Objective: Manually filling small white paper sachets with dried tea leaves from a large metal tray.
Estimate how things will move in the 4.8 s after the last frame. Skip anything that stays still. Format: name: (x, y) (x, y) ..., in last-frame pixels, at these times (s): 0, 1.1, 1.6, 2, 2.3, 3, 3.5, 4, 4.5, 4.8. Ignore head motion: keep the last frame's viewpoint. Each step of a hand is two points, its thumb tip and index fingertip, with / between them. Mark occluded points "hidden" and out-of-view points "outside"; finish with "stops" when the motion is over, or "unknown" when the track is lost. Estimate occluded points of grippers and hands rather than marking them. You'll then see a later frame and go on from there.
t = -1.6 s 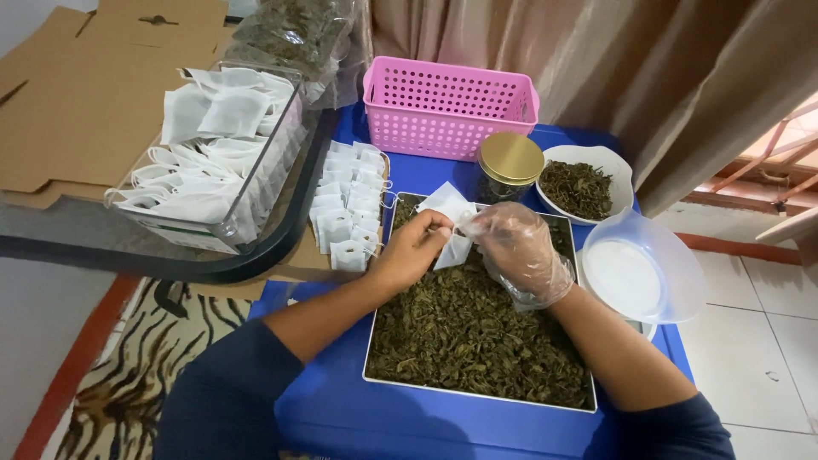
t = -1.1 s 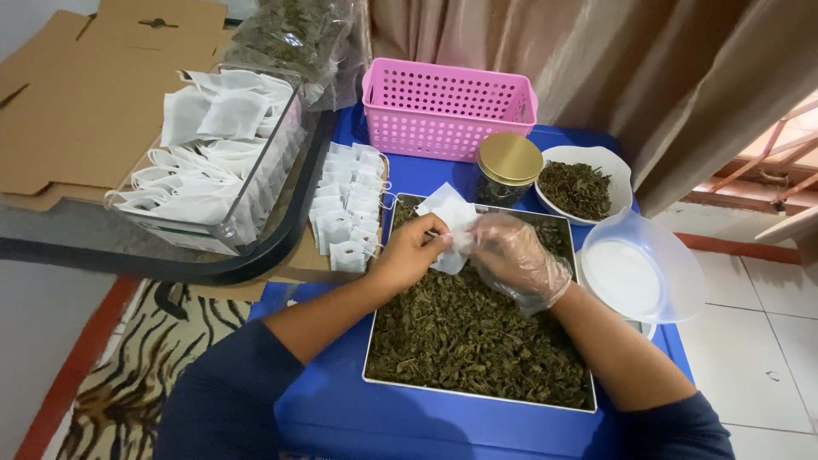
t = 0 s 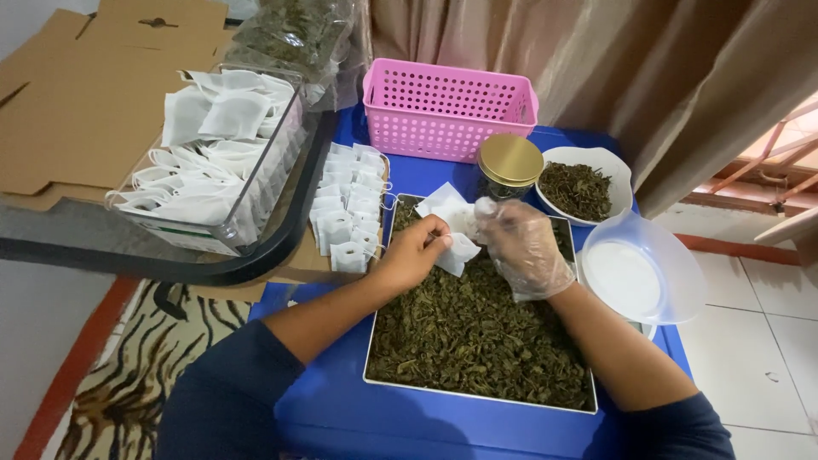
white paper tea sachet: (458, 253) (458, 253) (458, 253) (456, 253) (456, 246) (625, 265) stops
white paper tea sachet: (449, 208) (449, 208) (449, 208) (449, 208) (449, 208) (449, 208) (449, 208) (453, 224) (457, 235) (459, 245)
left hand: (447, 241)/(447, 242) (447, 242)/(448, 243) (446, 241)/(448, 241) (446, 239)/(447, 240) (459, 260)/(458, 233) (457, 253)/(461, 244) (449, 246)/(454, 239) (444, 240)/(446, 219) (445, 245)/(453, 222) (449, 256)/(448, 253)
right hand: (467, 223)/(481, 230) (476, 231)/(476, 218) (477, 230)/(487, 230) (462, 244)/(478, 244) (463, 241)/(476, 231) (659, 241)/(653, 225) (492, 218)/(495, 202) (495, 232)/(505, 231) (476, 246)/(491, 238) (469, 260)/(479, 254)

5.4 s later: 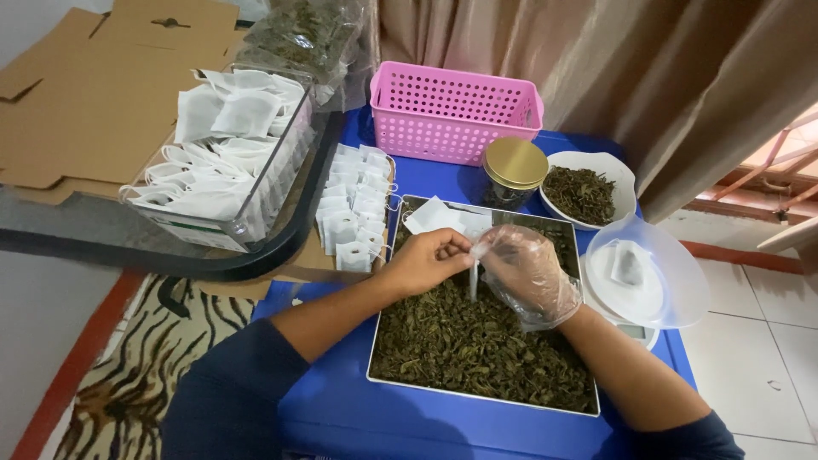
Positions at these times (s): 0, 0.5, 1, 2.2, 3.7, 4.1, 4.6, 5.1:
white paper tea sachet: (473, 268) (474, 259) (469, 260) (464, 258) stops
left hand: (469, 260)/(469, 250) (462, 258)/(464, 256) (458, 261)/(460, 257) (452, 250)/(456, 251) stops
right hand: (470, 249)/(477, 244) (480, 249)/(487, 244) (464, 269)/(470, 266) (463, 261)/(482, 268) (473, 248)/(474, 239) (474, 256)/(489, 253) (481, 244)/(500, 249) (475, 247)/(479, 234)

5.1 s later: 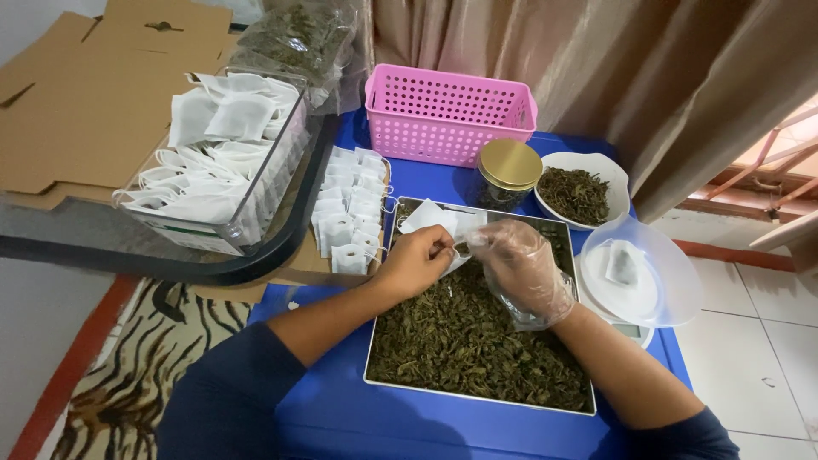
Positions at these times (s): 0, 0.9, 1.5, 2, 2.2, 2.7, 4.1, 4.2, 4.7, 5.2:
right hand: (470, 249)/(474, 236) (462, 260)/(462, 252) (465, 249)/(468, 237) (453, 259)/(469, 252) (465, 258)/(469, 243) (468, 249)/(474, 242) (470, 248)/(488, 255) (467, 265)/(485, 267) (475, 239)/(485, 235) (480, 225)/(481, 220)

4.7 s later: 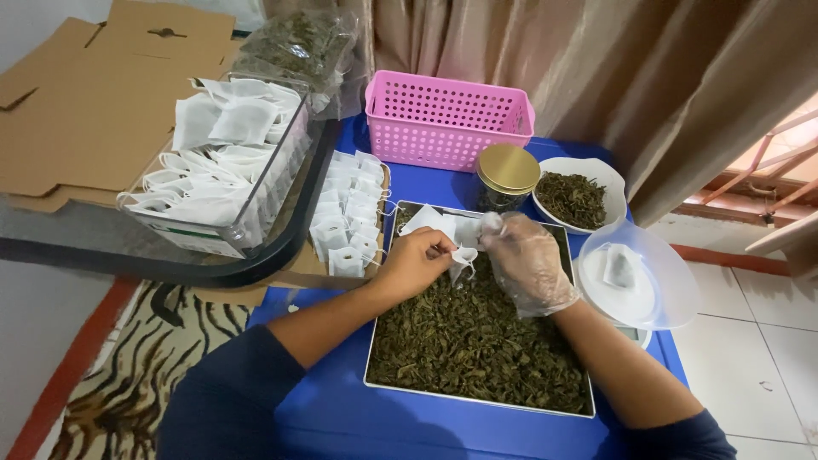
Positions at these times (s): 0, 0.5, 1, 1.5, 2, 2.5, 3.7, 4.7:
right hand: (475, 242)/(485, 239) (480, 228)/(481, 224) (477, 234)/(486, 229) (483, 233)/(492, 233) (476, 242)/(486, 242) (491, 213)/(501, 215) (543, 192)/(567, 205) (476, 249)/(475, 248)

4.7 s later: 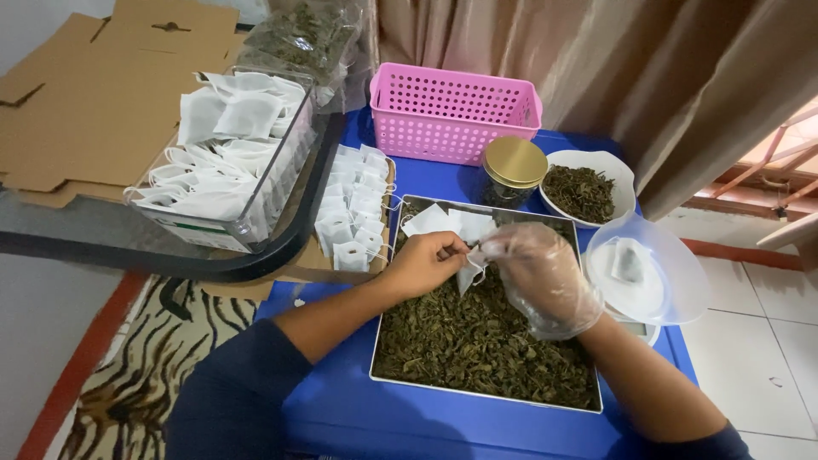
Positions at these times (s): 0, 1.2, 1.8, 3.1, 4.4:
right hand: (482, 245)/(481, 244) (476, 262)/(490, 261) (478, 273)/(490, 266) (479, 256)/(490, 242) (480, 261)/(486, 259)

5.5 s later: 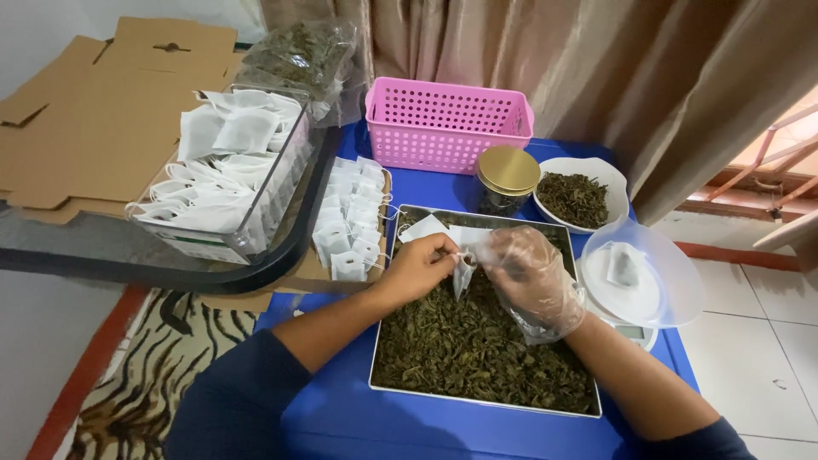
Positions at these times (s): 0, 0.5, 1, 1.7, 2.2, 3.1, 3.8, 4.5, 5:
white paper tea sachet: (463, 275) (461, 280) (457, 278) (464, 278) (461, 265) (459, 254) (464, 257) (464, 263) (461, 270)
left hand: (452, 262)/(460, 260) (457, 262)/(464, 264) (456, 264)/(461, 265) (462, 268)/(467, 254) (469, 288)/(471, 257) (448, 244)/(449, 241) (451, 254)/(454, 249) (449, 258)/(454, 252) (453, 258)/(458, 254)
right hand: (483, 265)/(490, 251) (466, 285)/(477, 276) (471, 272)/(481, 272) (471, 281)/(484, 280) (478, 269)/(488, 261) (482, 272)/(484, 271) (501, 238)/(510, 239) (486, 244)/(499, 241) (473, 261)/(482, 255)

